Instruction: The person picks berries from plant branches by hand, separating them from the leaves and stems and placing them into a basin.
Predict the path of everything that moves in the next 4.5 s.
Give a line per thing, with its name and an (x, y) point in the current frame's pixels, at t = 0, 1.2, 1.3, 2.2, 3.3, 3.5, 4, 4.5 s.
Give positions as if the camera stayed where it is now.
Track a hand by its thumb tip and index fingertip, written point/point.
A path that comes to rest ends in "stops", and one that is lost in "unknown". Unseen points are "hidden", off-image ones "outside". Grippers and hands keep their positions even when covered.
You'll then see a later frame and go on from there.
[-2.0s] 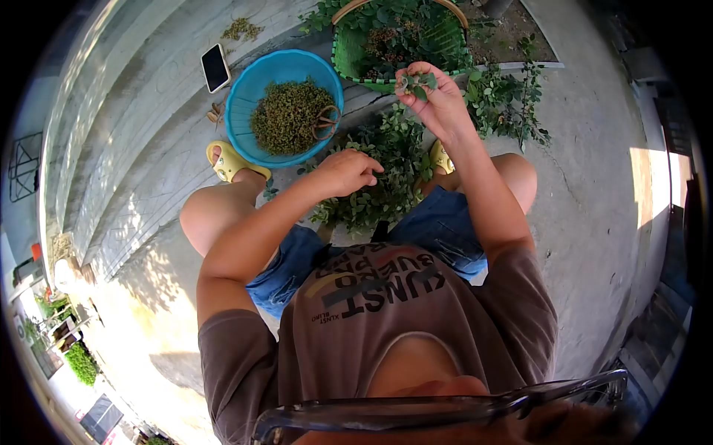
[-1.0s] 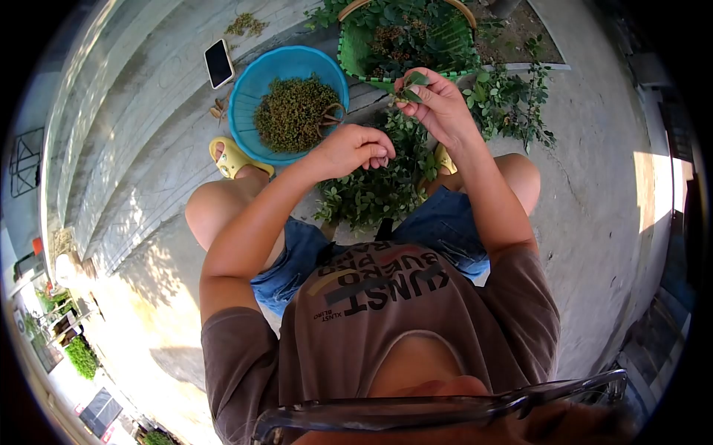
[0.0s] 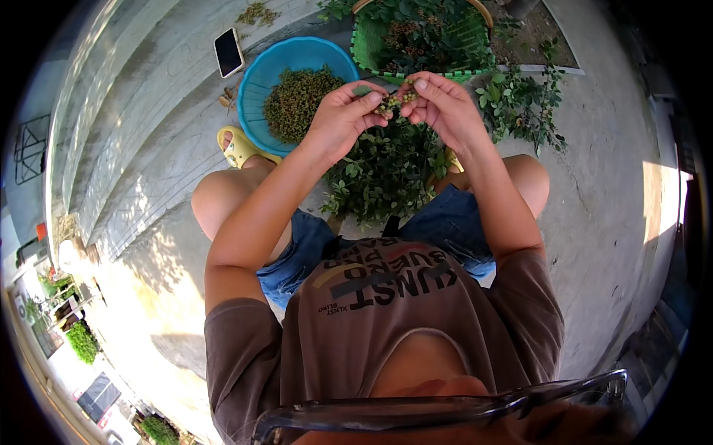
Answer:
long leafy branch with berries: hidden hidden hidden (432, 11) outside outside (412, 24) (387, 71)
left hand: (375, 93)/(384, 92) (352, 70)/(361, 78) (348, 71)/(357, 76) (368, 69)/(375, 74) (367, 49)/(374, 40) (345, 38)/(349, 23) (307, 45)/(317, 35) (292, 62)/(299, 60)
right hand: (421, 81)/(407, 81) (405, 48)/(400, 45) (401, 59)/(393, 54) outside outside outside (525, 13)/(517, 4) (494, 58)/(498, 42)

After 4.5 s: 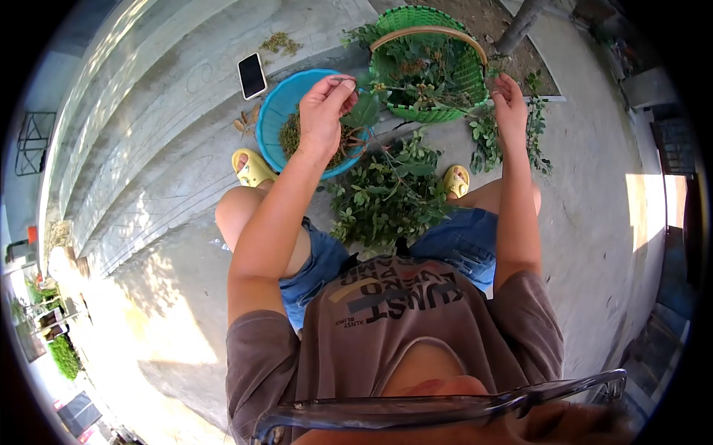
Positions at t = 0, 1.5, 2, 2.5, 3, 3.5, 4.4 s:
long leafy branch with berries: (421, 98) (423, 124) (424, 128) (421, 133) (414, 140) (422, 150) (416, 162)
left hand: (348, 82)/(352, 82) (385, 110)/(387, 103) (386, 110)/(388, 103) (392, 114)/(396, 107) (396, 119)/(398, 116) (396, 124)/(397, 122) (409, 149)/(411, 147)
right hand: (492, 91)/(495, 78) (424, 129)/(435, 114) (435, 130)/(438, 118) (426, 132)/(434, 120) (430, 130)/(432, 123) (430, 126)/(429, 126) (424, 143)/(418, 140)

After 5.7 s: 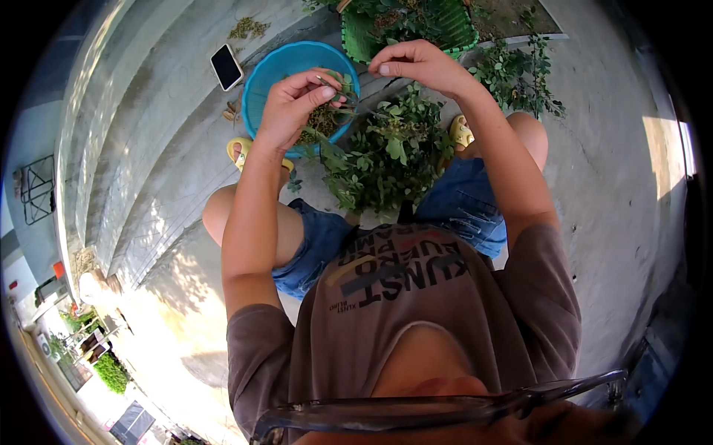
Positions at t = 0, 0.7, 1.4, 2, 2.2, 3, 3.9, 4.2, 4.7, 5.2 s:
long leafy branch with berries: (368, 122) (370, 127) (415, 97) (401, 64) (381, 56) (380, 51) (377, 55) (378, 52) (390, 50) (384, 52)
small berry cluster: hidden hidden hidden hidden hidden hidden (371, 60) (350, 55) (350, 57) (352, 63)
left hand: (330, 89)/(335, 86) (323, 72)/(330, 68) (341, 53)/(344, 48) (395, 75)/(387, 58) (381, 70)/(368, 55) (374, 62)/(368, 51) (371, 65)/(370, 63) (350, 58)/(350, 55) (351, 55)/(360, 48) (379, 64)/(377, 50)
right hand: (381, 67)/(371, 65) (392, 130)/(386, 127) (426, 105)/(427, 107) (408, 76)/(413, 76) (389, 67)/(393, 66) (386, 65)/(391, 67) (384, 66)/(386, 68) (388, 69)/(389, 71) (400, 56)/(400, 58) (392, 61)/(394, 63)

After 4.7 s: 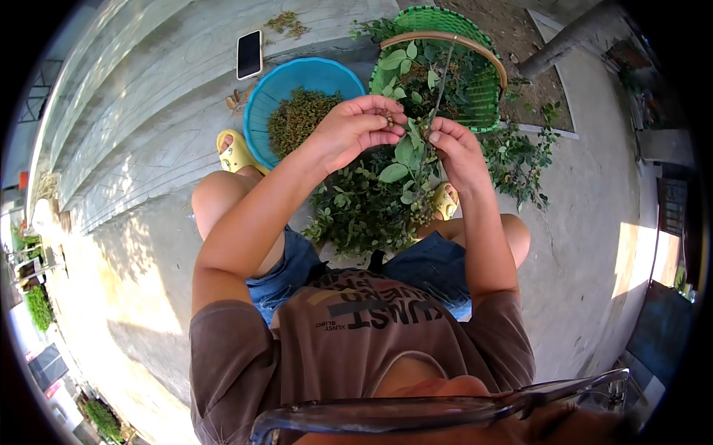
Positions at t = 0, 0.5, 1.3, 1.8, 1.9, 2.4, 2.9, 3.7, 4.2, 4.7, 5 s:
long leafy branch with berries: (424, 125) (420, 125) (418, 124) (412, 124) (410, 125) (410, 126) (411, 126) (430, 124) (436, 123) (438, 118) (432, 109)
small berry cluster: (385, 117) (383, 123) hidden hidden hidden hidden hidden (374, 111) (378, 110) (371, 105) (339, 92)
left hand: (388, 115)/(398, 111) (410, 136)/(413, 120) (412, 134)/(411, 127) (409, 132)/(406, 129) (406, 133)/(403, 130) (397, 132)/(398, 127) (402, 125)/(404, 123) (364, 90)/(388, 91) (365, 95)/(396, 85) (368, 103)/(379, 89) (335, 86)/(344, 85)
right hand: (431, 134)/(431, 137) (422, 138)/(423, 139) (420, 139)/(425, 138) (415, 139)/(421, 137) (414, 140)/(420, 138) (414, 140)/(418, 140) (414, 142)/(418, 143) (433, 128)/(435, 131) (445, 122)/(444, 124) (450, 120)/(450, 122) (454, 113)/(452, 110)

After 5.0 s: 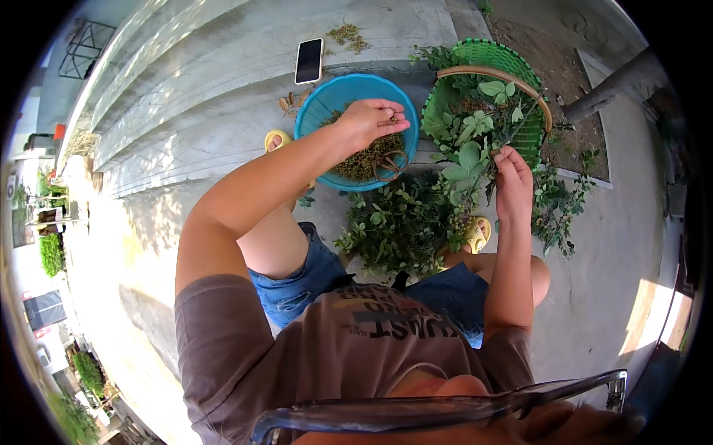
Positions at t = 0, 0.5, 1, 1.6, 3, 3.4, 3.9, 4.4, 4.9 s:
long leafy branch with berries: (479, 149) (481, 134) (496, 151) (478, 194) (458, 196) (466, 203) (465, 197) (451, 173) (430, 175)
small berry cluster: (394, 117) (350, 33) hidden hidden hidden hidden hidden hidden hidden
left hand: (392, 111)/(400, 111) (349, 27)/(339, 25) (480, 155)/(480, 157) (470, 187)/(467, 187) (453, 194)/(453, 191) (460, 206)/(464, 196) (458, 203)/(454, 197) (452, 188)/(443, 184) (424, 177)/(425, 170)
right hand: (499, 155)/(498, 153) (500, 141)/(498, 136) (509, 146)/(505, 148) (491, 198)/(495, 188) (491, 226)/(497, 225) (480, 216)/(484, 208) (473, 210)/(479, 206) (486, 190)/(482, 189) (493, 191)/(489, 187)

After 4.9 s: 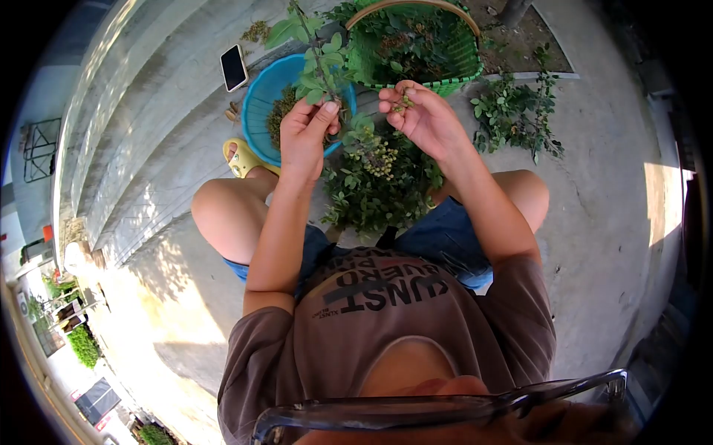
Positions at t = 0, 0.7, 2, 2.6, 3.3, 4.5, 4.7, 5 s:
long leafy branch with berries: (336, 102) (281, 107) (321, 109) (330, 119) (306, 113) (317, 108) (338, 125) (378, 161)
small berry cluster: (402, 102) (390, 83) hidden hidden hidden hidden hidden hidden
plump green berry cluster: hidden hidden hidden hidden hidden (435, 70) (439, 71) (451, 78)
left hand: (331, 106)/(331, 100) (264, 104)/(271, 104) (307, 98)/(310, 98) (322, 95)/(322, 95) (350, 114)/(336, 113) (290, 91)/(293, 94) (309, 96)/(314, 100) (358, 142)/(361, 145)
right hand: (410, 91)/(403, 89) (392, 71)/(387, 70) (371, 145)/(365, 137) (363, 138)/(366, 128) (371, 105)/(371, 108) (447, 74)/(443, 71) (453, 73)/(447, 70) (463, 77)/(455, 72)

